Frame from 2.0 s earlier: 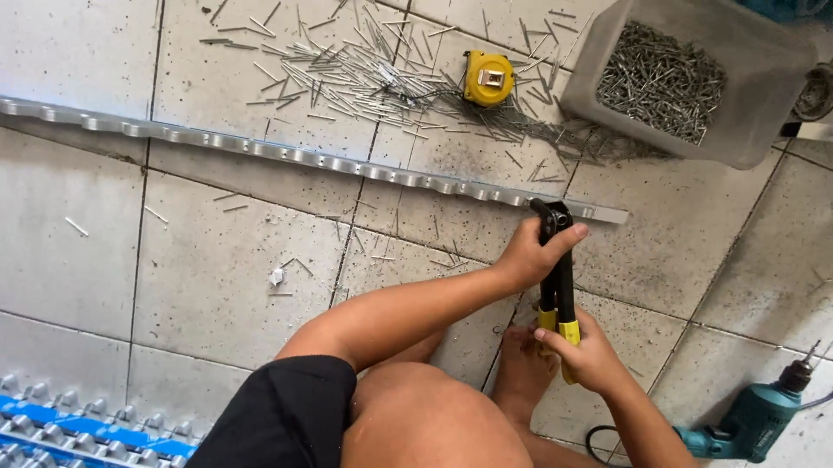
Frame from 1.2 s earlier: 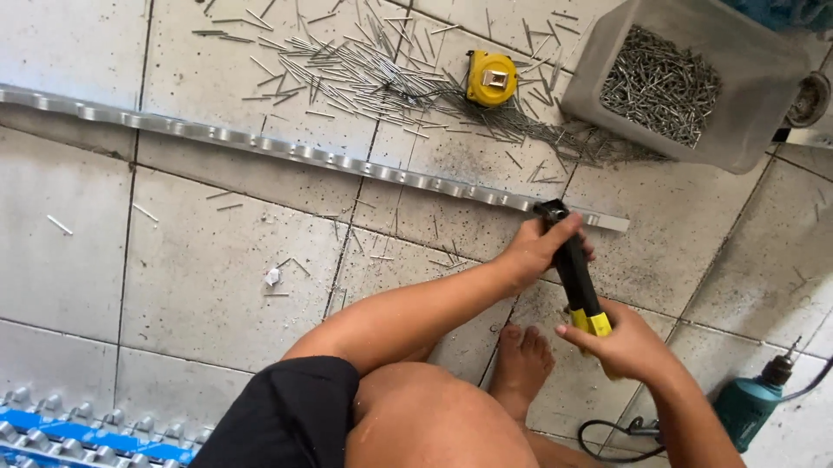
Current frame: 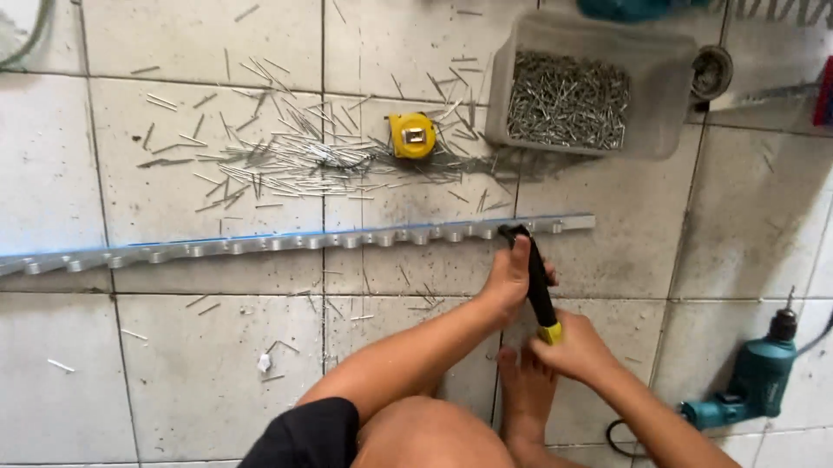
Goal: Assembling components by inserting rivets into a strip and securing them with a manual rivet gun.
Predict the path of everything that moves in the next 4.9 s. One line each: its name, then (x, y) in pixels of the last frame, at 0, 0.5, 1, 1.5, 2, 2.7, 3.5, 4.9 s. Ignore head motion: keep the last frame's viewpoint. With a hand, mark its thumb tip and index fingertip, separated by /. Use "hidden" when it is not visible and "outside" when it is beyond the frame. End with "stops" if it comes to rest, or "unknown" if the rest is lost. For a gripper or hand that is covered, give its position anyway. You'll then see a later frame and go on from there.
black rivet gun with yellow handles: (536, 286) (538, 284) (541, 253) (487, 338) (492, 330) (487, 330) (484, 334) (494, 324)
long metal hook strip with blue backing: (286, 243) (294, 236) (274, 235) (298, 227) (297, 199) (291, 216) (276, 216) (276, 216)
left hand: (521, 237)/(538, 261) (523, 227)/(541, 260) (555, 281)/(541, 234) (496, 374)/(466, 327) (510, 366)/(467, 325) (504, 365)/(463, 322) (481, 364)/(465, 329) (472, 352)/(473, 313)
right hand: (540, 343)/(551, 335) (528, 341)/(539, 337) (614, 339)/(618, 349) (515, 231)/(519, 214) (522, 182)/(525, 147) (514, 209)/(517, 185) (512, 113)/(503, 97) (494, 274)/(479, 251)

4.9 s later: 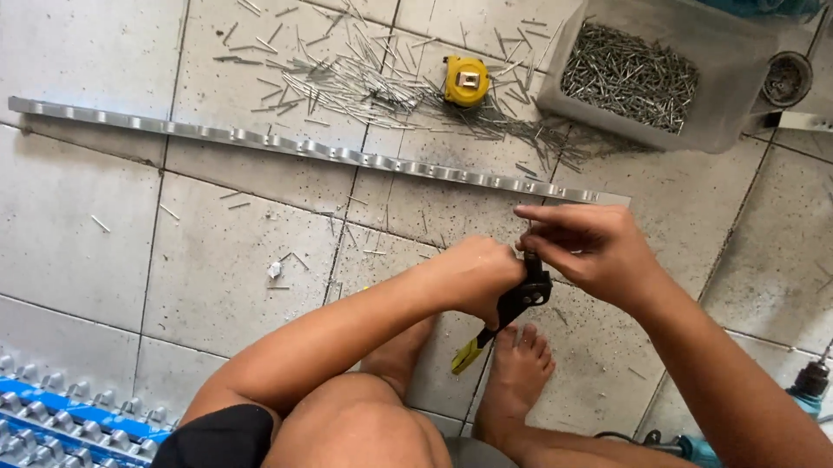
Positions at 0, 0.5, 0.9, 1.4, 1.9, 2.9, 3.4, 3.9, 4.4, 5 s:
black rivet gun with yellow handles: (514, 302) (547, 239) (539, 248) (541, 245) (560, 255) (555, 250) (584, 237) (520, 278) (524, 297) (518, 296)
long metal hook strip with blue backing: (325, 152) (325, 152) (325, 152) (325, 152) (374, 177) (347, 166) (338, 146) stops
left hand: (485, 323)/(496, 286) (555, 236)/(532, 221) (471, 217)/(468, 183) (513, 226)/(507, 215) (549, 195)/(560, 220) (551, 205)/(561, 224) (554, 257)/(542, 248) (500, 310)/(507, 267) (501, 319)/(508, 285) (490, 310)/(499, 286)
right hand: (529, 244)/(519, 217) (543, 299)/(534, 278) (553, 285)/(546, 283) (537, 296)/(559, 307) (539, 310)/(555, 320) (549, 319)/(566, 316) (582, 311)/(595, 311) unknown

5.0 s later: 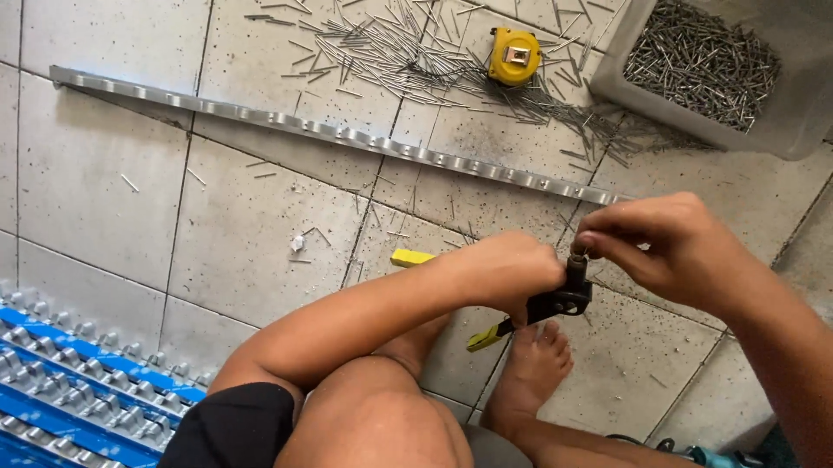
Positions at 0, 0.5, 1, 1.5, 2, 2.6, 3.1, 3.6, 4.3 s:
black rivet gun with yellow handles: (544, 306) (544, 309) (569, 250) (550, 250) (571, 238) (562, 248) (550, 265) (556, 261) (556, 258)
long metal hook strip with blue backing: (371, 142) (371, 142) (371, 142) (371, 142) (308, 145) (321, 134) (333, 141) (340, 144) (347, 147)
small silver rivet: (579, 246) (585, 254) (518, 163) hidden hidden hidden hidden hidden hidden
left hand: (512, 317)/(524, 292) (513, 319)/(529, 296) (595, 211)/(567, 231) (478, 228)/(483, 185) (474, 218)/(485, 184) (545, 221)/(539, 216) (546, 189)/(560, 225) (547, 190)/(564, 228) (542, 205)/(566, 235)
right hand: (588, 248)/(579, 237) (596, 247)/(584, 238) (564, 332)/(556, 285) (559, 280)/(551, 264) (590, 260)/(599, 286) (554, 289)/(575, 294) (525, 324)/(547, 316) (535, 322)/(552, 314) (546, 309)/(555, 321)

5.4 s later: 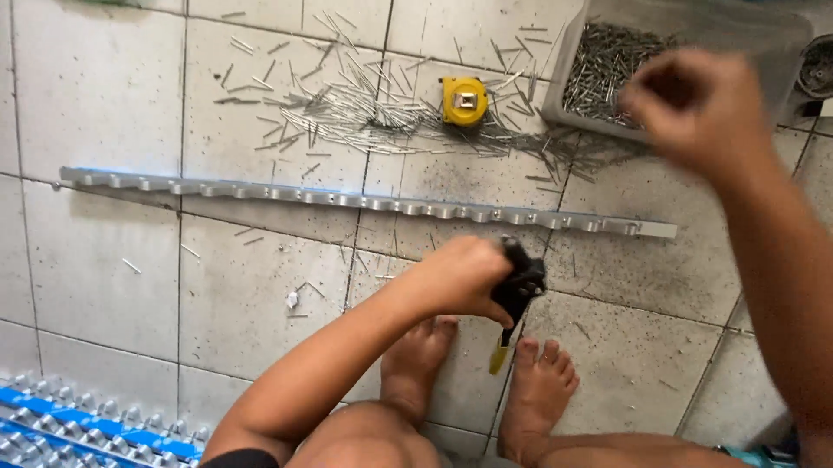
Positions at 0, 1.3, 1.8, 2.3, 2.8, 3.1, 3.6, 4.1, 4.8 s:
black rivet gun with yellow handles: (515, 299) (507, 267) (511, 257) (532, 252) (538, 258) (539, 264) (535, 276) (550, 263) (516, 294)
long metal hook strip with blue backing: (367, 202) (367, 202) (350, 198) (371, 202) (376, 199) (381, 198) (383, 212) (401, 200) (401, 200)
left hand: (500, 325)/(491, 285) (504, 230)/(504, 241) (507, 219)/(515, 233) (505, 201)/(531, 218) (519, 185)/(539, 226) (512, 190)/(538, 224) (518, 208)/(538, 234) (556, 271)/(543, 242) (499, 319)/(493, 277)
right hand: (625, 105)/(624, 97) (512, 324)/(520, 319) (523, 308)/(525, 312) (535, 311)/(560, 303) (533, 320)/(544, 313) (533, 333)/(550, 302) (535, 335)/(555, 321) (571, 357)/(599, 363) (577, 129)/(582, 126)

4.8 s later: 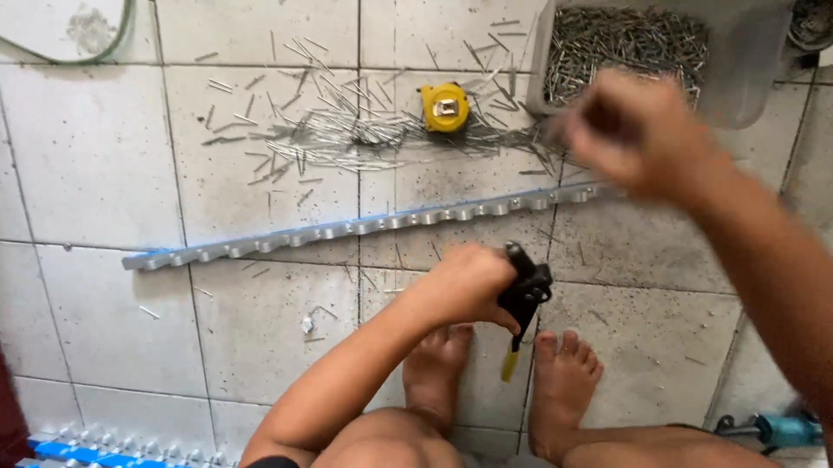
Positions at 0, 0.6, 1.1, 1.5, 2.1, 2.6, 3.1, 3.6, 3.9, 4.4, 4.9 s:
black rivet gun with yellow handles: (522, 303) (528, 313) (522, 292) (527, 265) (527, 244) (527, 243) (526, 265) (545, 250) (548, 263) (548, 249) (540, 258)
long metal hook strip with blue backing: (410, 217) (410, 217) (410, 217) (410, 217) (389, 212) (384, 223) (383, 234) (409, 217) (408, 214) (418, 220) (447, 209)
small silver rivet: (545, 135) (536, 245) (520, 225) (473, 208) hidden hidden hidden hidden hidden hidden hidden
left hand: (508, 330)/(497, 287) (507, 331)/(509, 303) (525, 315)/(517, 279) (477, 256)/(467, 224) (453, 250)/(452, 215) (470, 253)/(465, 227) (489, 188)/(521, 219) (528, 181)/(550, 215) (533, 193)/(552, 224) (525, 183)/(549, 221) (545, 296)/(537, 253)
right hand: (565, 134)/(569, 131) (538, 239)/(535, 233) (550, 263)/(532, 241) (545, 292)/(529, 304) (544, 281)/(559, 282) (521, 279)/(551, 297) (525, 320)/(548, 310) (525, 324)/(544, 323) (545, 342)/(570, 330) (542, 305)/(556, 311) (629, 338)/(651, 345)

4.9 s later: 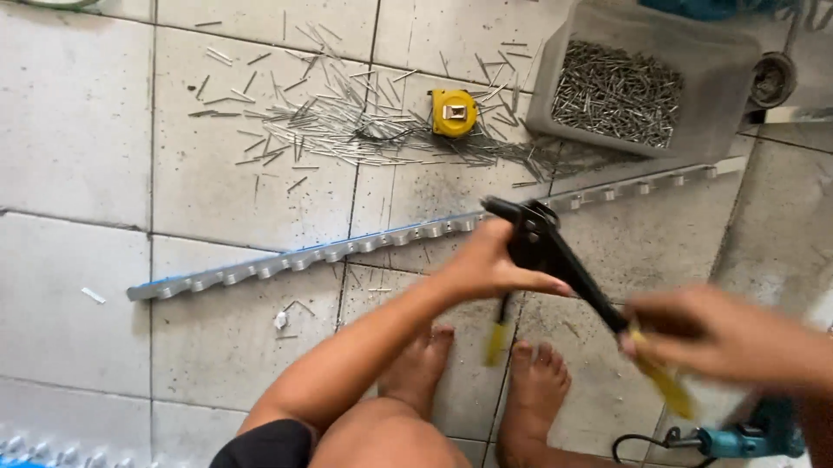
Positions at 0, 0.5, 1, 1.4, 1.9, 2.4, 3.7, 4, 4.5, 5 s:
black rivet gun with yellow handles: (547, 263) (492, 295) (519, 289) (523, 297) (540, 274) (526, 258) (529, 253) (525, 251) (526, 256) (528, 262)
long metal hook strip with blue backing: (436, 227) (436, 227) (436, 227) (436, 227) (436, 227) (420, 217) (390, 190) (389, 189) (385, 191) (399, 186)
small silver rivet: hidden hidden (536, 226) (535, 226) (530, 208) (469, 204) hidden hidden hidden hidden
left hand: (557, 296)/(548, 256) (488, 326)/(463, 289) (497, 306)/(495, 279) (496, 311)/(500, 287) (534, 298)/(529, 264) (434, 232)/(422, 196) (427, 189)/(424, 183) (431, 192)/(431, 179) (515, 202)/(538, 234) (498, 209)/(546, 250)
right hand: (625, 341)/(644, 349) (563, 104)/(552, 92) (543, 222)/(540, 211) (536, 225)/(540, 225) (576, 257)/(549, 229) (544, 289)/(537, 318) (550, 283)/(541, 311) (538, 275)/(552, 313) (540, 318)/(545, 300) (537, 336)/(552, 308)

